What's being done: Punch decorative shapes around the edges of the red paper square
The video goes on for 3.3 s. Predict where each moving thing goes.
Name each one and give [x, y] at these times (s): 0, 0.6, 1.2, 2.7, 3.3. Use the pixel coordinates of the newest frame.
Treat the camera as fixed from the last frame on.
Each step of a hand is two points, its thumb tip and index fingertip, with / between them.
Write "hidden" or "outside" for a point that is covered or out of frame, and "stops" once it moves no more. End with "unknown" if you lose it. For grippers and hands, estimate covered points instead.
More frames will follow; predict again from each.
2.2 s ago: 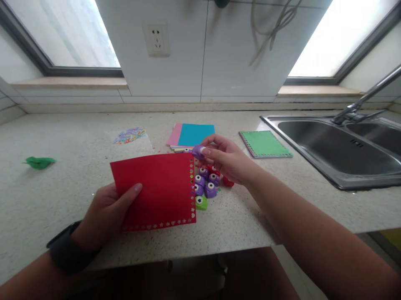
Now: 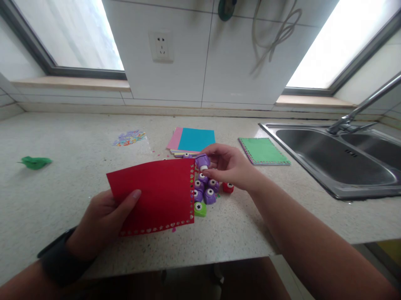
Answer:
right hand: [201, 175]/[201, 159] [196, 173]/[191, 163] [195, 167]/[192, 165] stops

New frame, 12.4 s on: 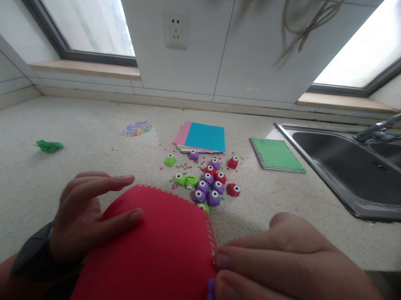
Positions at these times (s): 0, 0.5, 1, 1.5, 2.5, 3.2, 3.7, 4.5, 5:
red paper square: [154, 250] [158, 219] [161, 211] stops
purple craft punch: hidden [211, 180] [204, 172] [202, 173] stops
left hand: [129, 199]/[129, 185] [139, 196]/[146, 193] [154, 196]/[159, 191] [156, 198]/[160, 193] [157, 196]/[160, 196] [157, 196]/[160, 196] [157, 203]/[160, 195] stops

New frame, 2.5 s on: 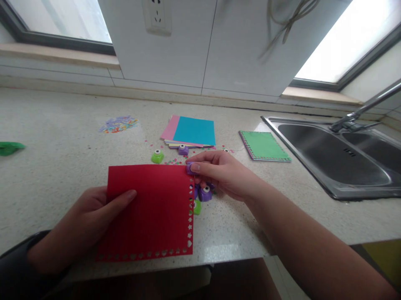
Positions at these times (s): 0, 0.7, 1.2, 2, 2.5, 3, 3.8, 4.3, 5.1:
left hand: [142, 195]/[147, 194] [143, 195]/[147, 195] [143, 203]/[147, 194] [144, 203]/[147, 194] [143, 203]/[147, 195] [142, 204]/[147, 194] stops

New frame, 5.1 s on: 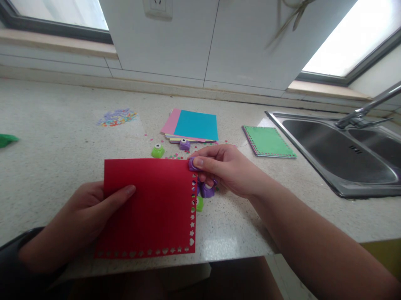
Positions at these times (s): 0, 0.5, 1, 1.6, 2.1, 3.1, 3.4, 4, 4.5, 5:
red paper square: [148, 206] [148, 206] [148, 206] [148, 207] [150, 207] [153, 223] [143, 260] [153, 221] [182, 127] [179, 116]
purple craft punch: [194, 164] [194, 164] [194, 163] [194, 165] [199, 157] [207, 152] [207, 152] hidden hidden hidden
left hand: [139, 198]/[145, 187] [137, 198]/[143, 188] [139, 199]/[145, 189] [140, 199]/[146, 190] [141, 196]/[145, 187] [139, 196]/[149, 197] [143, 210]/[155, 192] [165, 197]/[173, 179] [94, 102]/[104, 103] [142, 157]/[160, 162]
right hand: [190, 160]/[195, 172] [191, 160]/[195, 172] [190, 160]/[194, 172] [190, 162]/[197, 174] [197, 151]/[198, 162] [213, 141]/[213, 149] [213, 145]/[218, 153] [202, 180]/[195, 178] [216, 142]/[211, 142] [192, 150]/[194, 154]

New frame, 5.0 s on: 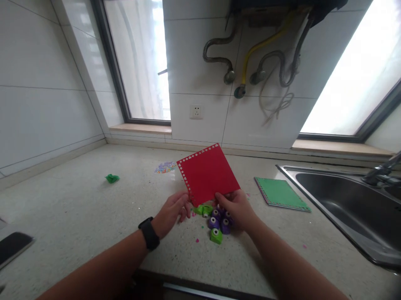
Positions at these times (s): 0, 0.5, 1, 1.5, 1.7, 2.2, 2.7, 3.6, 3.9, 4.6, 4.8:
red paper square: [207, 174] [201, 181] [200, 185] [191, 179] [191, 179] [190, 179] [188, 177] [192, 178] [198, 183] [202, 182] [202, 183]
green craft punch: [216, 236] [216, 236] [216, 236] [216, 236] [216, 236] [212, 228] [214, 206] [204, 231] stops
left hand: [189, 194]/[195, 199] [189, 198]/[187, 208] [191, 202]/[189, 211] [187, 195]/[185, 205] [187, 195]/[184, 204] [187, 194]/[185, 204] [187, 194]/[183, 207] [185, 191]/[185, 203] [188, 197]/[188, 208] [185, 199]/[187, 207] [184, 196]/[186, 205]
right hand: [214, 193]/[215, 196] [214, 191]/[216, 194] [215, 192]/[216, 192] [221, 195]/[226, 203] [213, 222]/[221, 222] [214, 232]/[215, 225] [213, 211]/[217, 205] [205, 208]/[208, 203] [215, 186]/[222, 183] [218, 187]/[220, 187] [218, 187]/[220, 187]

